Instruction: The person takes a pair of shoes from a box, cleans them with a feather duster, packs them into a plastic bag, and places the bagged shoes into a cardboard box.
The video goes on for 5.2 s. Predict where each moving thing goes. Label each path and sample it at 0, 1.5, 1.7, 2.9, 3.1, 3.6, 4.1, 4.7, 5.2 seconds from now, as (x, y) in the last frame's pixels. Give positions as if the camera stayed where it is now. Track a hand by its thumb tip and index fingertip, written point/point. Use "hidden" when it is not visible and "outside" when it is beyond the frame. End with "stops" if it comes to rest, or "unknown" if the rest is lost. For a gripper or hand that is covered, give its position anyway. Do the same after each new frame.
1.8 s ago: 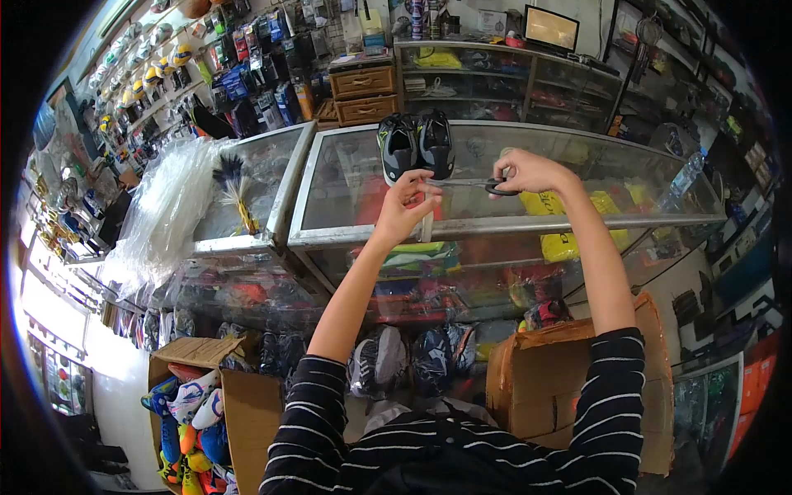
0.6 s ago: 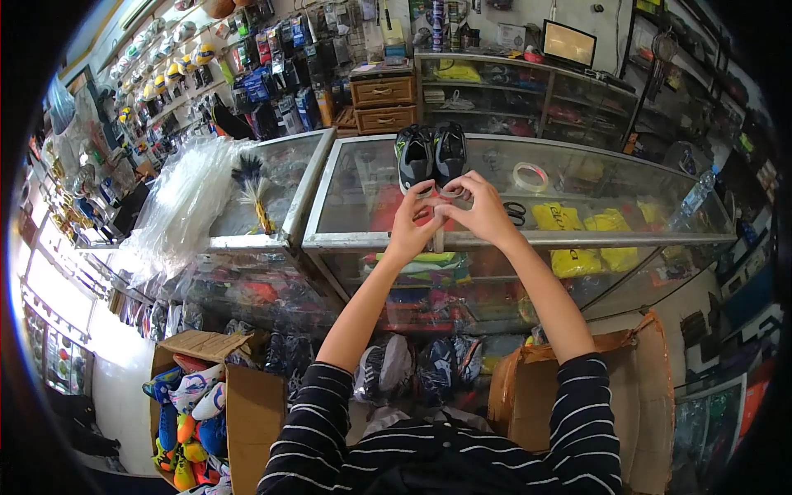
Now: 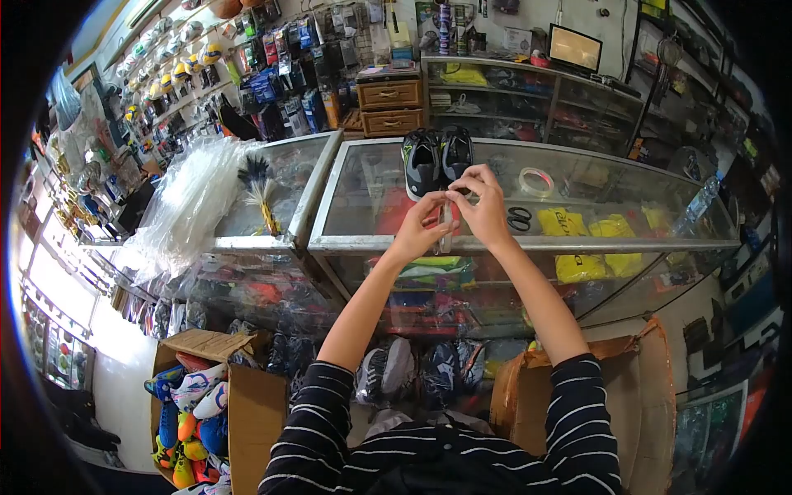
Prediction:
black-handled scissors: (512, 217) (495, 204) (510, 200) stops
roll of clear tape: (445, 231) (443, 235) (444, 236) (498, 226) (485, 223) stops
left hand: (456, 227)/(449, 195) (451, 214)/(446, 189) (450, 216)/(442, 188) (493, 235)/(488, 203) (487, 222)/(483, 203) (421, 225)/(423, 205) (312, 241)/(310, 212) (168, 246)/(163, 238) (125, 244)/(122, 237)
right hand: (452, 193)/(456, 184) (505, 217)/(517, 209) (519, 212)/(531, 207) (505, 220)/(511, 217) (509, 214)/(517, 205) (432, 214)/(434, 210) (296, 263)/(298, 252) (188, 247)/(186, 234) (160, 241)/(160, 225)

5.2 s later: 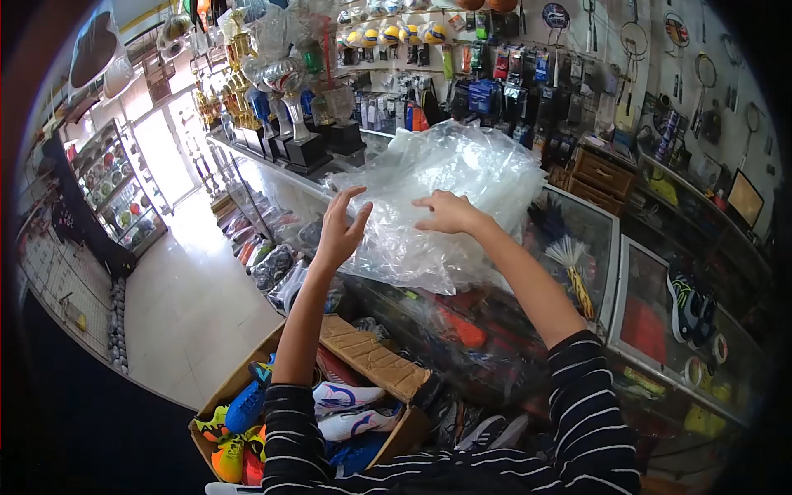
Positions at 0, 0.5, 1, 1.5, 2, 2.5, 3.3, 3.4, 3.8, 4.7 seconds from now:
clear plastic bag: (433, 204) (430, 210) (500, 237) (536, 285) (542, 290) (571, 316) (602, 308) (602, 307) (616, 303) (652, 290)
left hand: (369, 206)/(363, 190) (322, 176)/(328, 172) (452, 201)/(449, 199) (510, 259)/(514, 225) (505, 278)/(510, 248) (572, 252)/(559, 202) (572, 206)/(571, 204) (565, 198)/(565, 196) (571, 189)/(571, 186) (600, 212)/(600, 211)
right hand: (418, 231)/(416, 206) (473, 167)/(466, 161) (592, 269)/(580, 262) (616, 269)/(610, 249) (584, 193)/(585, 182) (603, 208)/(608, 200) (675, 221)/(667, 221) (676, 221)/(669, 218) (674, 240)/(667, 239) (673, 303)/(668, 312)

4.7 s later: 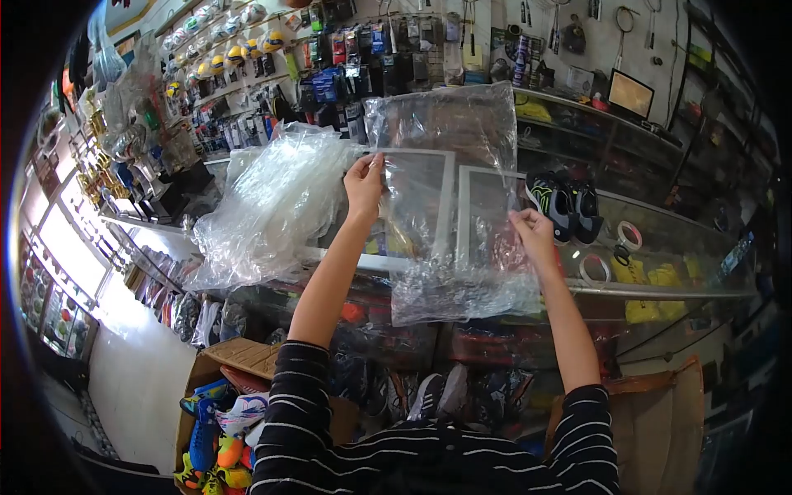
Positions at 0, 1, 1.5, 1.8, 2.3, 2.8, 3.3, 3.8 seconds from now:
clear plastic bag: (452, 208) (488, 213) (506, 216) (533, 228) (533, 228) (533, 228) (533, 228) (526, 228)
black sneaker with thin green lines: (549, 205) (549, 205) (549, 205) (549, 208) (554, 190) (537, 240) (561, 228) (573, 233)
left hand: (379, 156)/(383, 155) (476, 287)/(475, 246) (494, 273)/(493, 246) (502, 267)/(497, 242) (548, 217)/(524, 197) (527, 286)/(522, 221) (490, 235)/(482, 217) (488, 261)/(487, 255)
right hand: (509, 211)/(510, 222) (485, 217)/(501, 199) (512, 263)/(514, 243) (564, 230)/(563, 210) (569, 249)/(575, 226) (600, 198)/(593, 184) (622, 223)/(610, 222) (633, 241)/(621, 234)

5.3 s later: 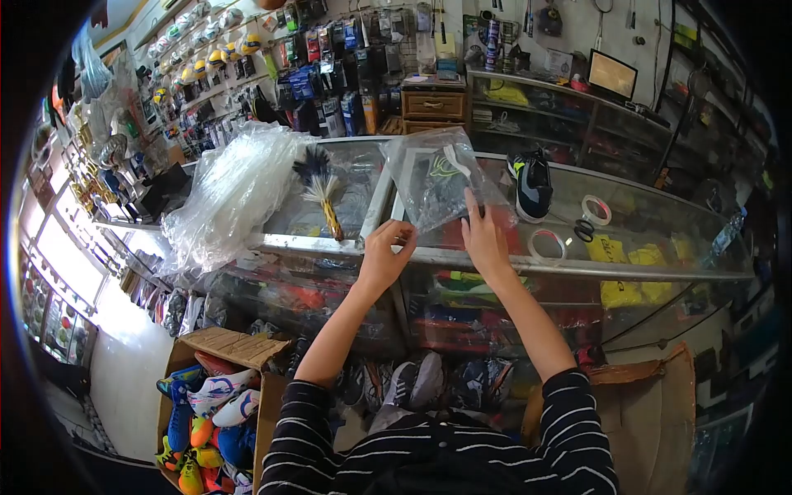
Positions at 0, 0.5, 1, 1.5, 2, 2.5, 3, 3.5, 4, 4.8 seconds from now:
clear plastic bag: (443, 186) (441, 187) (445, 187) (446, 190) (446, 190) (439, 184) (434, 182) (433, 182) (413, 183) (406, 184)
black sneaker with thin green lines: (450, 179) (445, 164) (446, 159) (453, 169) stops
black sneaker with neon yellow logo: (532, 184) (532, 184) (532, 184) (532, 184) (535, 188) (512, 241) (495, 263) (460, 225) (407, 186) (391, 178)
left hand: (414, 235)/(412, 230) (398, 236)/(398, 232) (408, 241)/(404, 235) (417, 230)/(410, 216) (414, 228)/(411, 217) (421, 193)/(416, 198) (413, 182)/(413, 185) (430, 205)/(427, 201) (417, 227)/(416, 221) (417, 220)/(418, 214)
right hand: (465, 223)/(470, 189) (462, 202)/(466, 168) (464, 202)/(473, 166) (522, 206)/(530, 190) (532, 195)/(550, 192) (569, 259)/(583, 257) (547, 284)/(566, 289) (488, 231)/(499, 247) (437, 206)/(444, 216) (420, 205)/(415, 209)

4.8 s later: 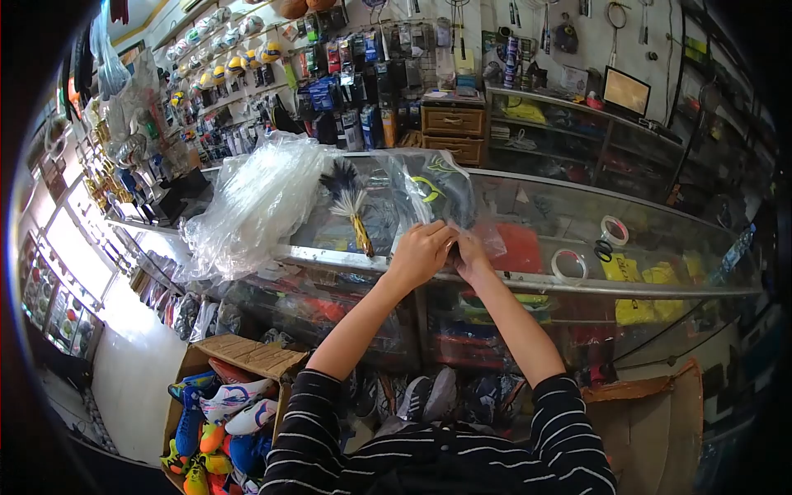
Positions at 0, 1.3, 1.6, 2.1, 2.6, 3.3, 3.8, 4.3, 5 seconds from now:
clear plastic bag: (443, 204) (472, 211) (473, 207) (470, 207) (462, 205) (470, 211) (482, 233) stops
black sneaker with neon yellow logo: (429, 198) (452, 193) (455, 193) (452, 186) (450, 180) (460, 213) stops
left hand: (452, 240)/(453, 234) (447, 258)/(440, 260) (447, 257)/(435, 246) (484, 217)/(482, 205) (452, 235)/(459, 224) (413, 242)/(411, 238) (429, 295)/(423, 262) (429, 283)/(434, 279) (427, 266)/(422, 264)
right hand: (451, 224)/(445, 228) (465, 212)/(476, 212) (454, 229)/(467, 205) (449, 232)/(450, 212) (440, 219)/(439, 191) (525, 246)/(530, 242) (530, 294)/(538, 263) (534, 288)/(532, 280) (469, 288)/(467, 282)

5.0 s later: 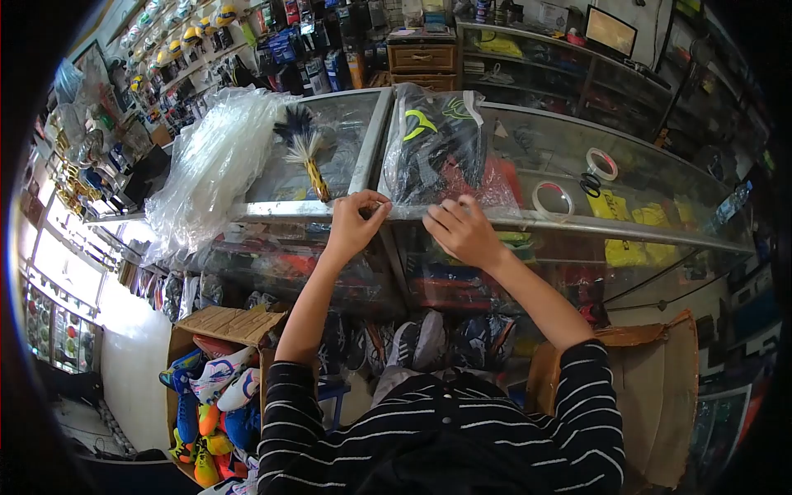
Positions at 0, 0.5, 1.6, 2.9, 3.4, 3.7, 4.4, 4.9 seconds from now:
clear plastic bag: (443, 158) (442, 155) (444, 154) (444, 157) (443, 154) (442, 155) (438, 147) (434, 143)
left hand: (387, 206)/(382, 204) (402, 215)/(406, 207) (394, 201)/(389, 199) (395, 212)/(385, 211) (402, 220)/(394, 210) (403, 212)/(407, 205) (403, 204)/(401, 200) (401, 197)/(399, 195)
right hand: (435, 228)/(433, 221) (450, 216)/(446, 204) (439, 219)/(435, 211) (499, 207)/(505, 206) (442, 215)/(441, 210) (475, 220)/(468, 206) (487, 176)/(489, 176) (425, 196)/(418, 165)

